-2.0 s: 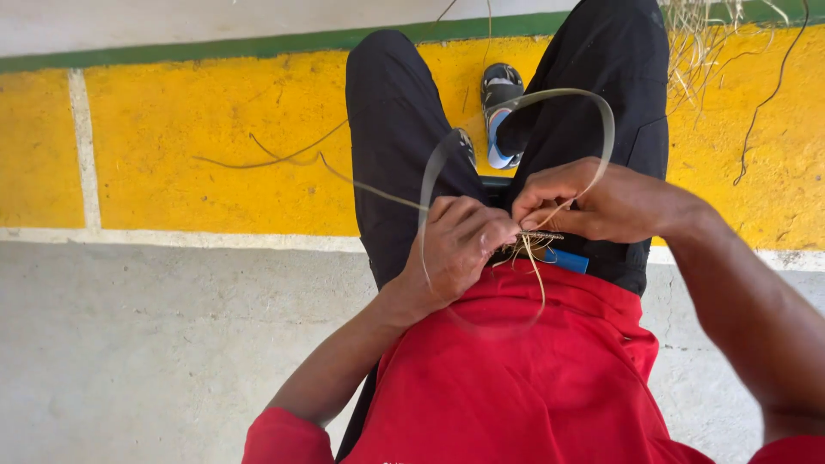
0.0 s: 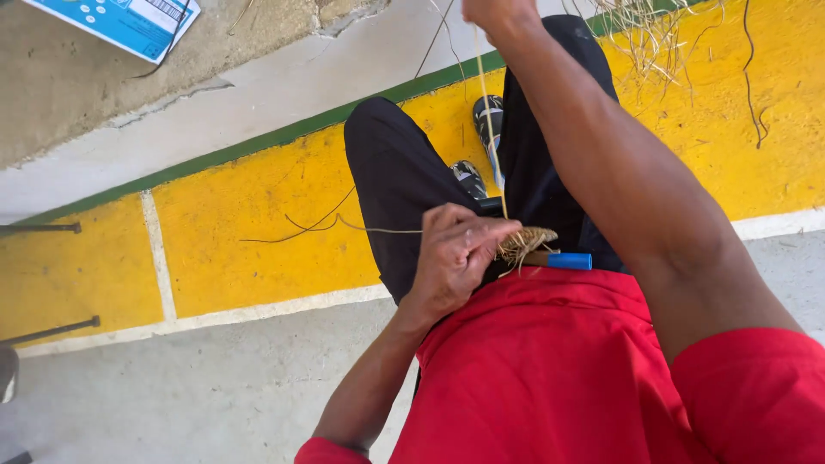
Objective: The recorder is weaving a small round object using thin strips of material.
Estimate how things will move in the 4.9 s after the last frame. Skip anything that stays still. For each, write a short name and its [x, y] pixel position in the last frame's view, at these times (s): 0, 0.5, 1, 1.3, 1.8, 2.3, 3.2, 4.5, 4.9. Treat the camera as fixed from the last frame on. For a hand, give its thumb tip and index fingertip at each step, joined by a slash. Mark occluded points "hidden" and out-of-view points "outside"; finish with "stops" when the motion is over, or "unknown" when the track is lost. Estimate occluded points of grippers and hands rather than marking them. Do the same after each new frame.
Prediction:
small round woven piece: [526, 241] [518, 236] [500, 237] [496, 241] [493, 243] [489, 244] [487, 260] [511, 262] [510, 260]
long pale weaving strip: hidden hidden hidden [496, 123] [508, 136] [516, 140] [575, 303] [480, 151] [494, 210]
left hand: [503, 238]/[515, 224] [496, 226]/[511, 216] [477, 222]/[487, 215] [478, 221]/[488, 210] [478, 220]/[486, 207] [480, 220]/[491, 207] [477, 245]/[488, 225] [494, 258]/[505, 241] [493, 248]/[506, 235]

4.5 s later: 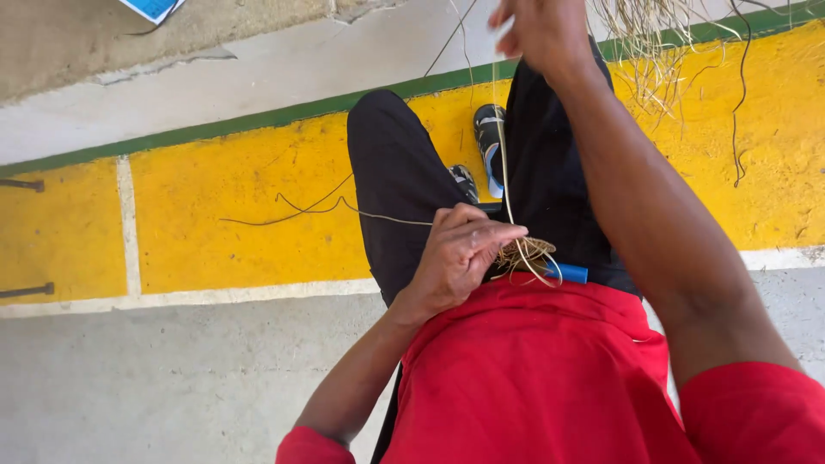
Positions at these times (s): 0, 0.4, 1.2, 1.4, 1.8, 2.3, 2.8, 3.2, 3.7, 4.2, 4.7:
small round woven piece: [526, 250] [524, 249] [516, 235] [508, 229] [505, 229] [501, 232] [506, 237] [512, 248] [508, 241] [520, 241] [528, 253]
long pale weaving strip: [500, 142] [514, 198] [530, 156] [534, 146] [542, 124] [539, 126] [554, 140] [532, 302] [514, 264] [513, 151] [521, 183]
left hand: [509, 245]/[522, 229] [508, 236]/[522, 224] [500, 215]/[510, 208] [493, 208]/[504, 199] [497, 200]/[507, 191] [500, 201]/[509, 188] [496, 213]/[509, 202] [495, 238]/[509, 225] [496, 225]/[506, 215] [502, 225]/[514, 217] [507, 235]/[523, 231]
right hand: outside/[503, 11] [515, 160]/[512, 180] unknown

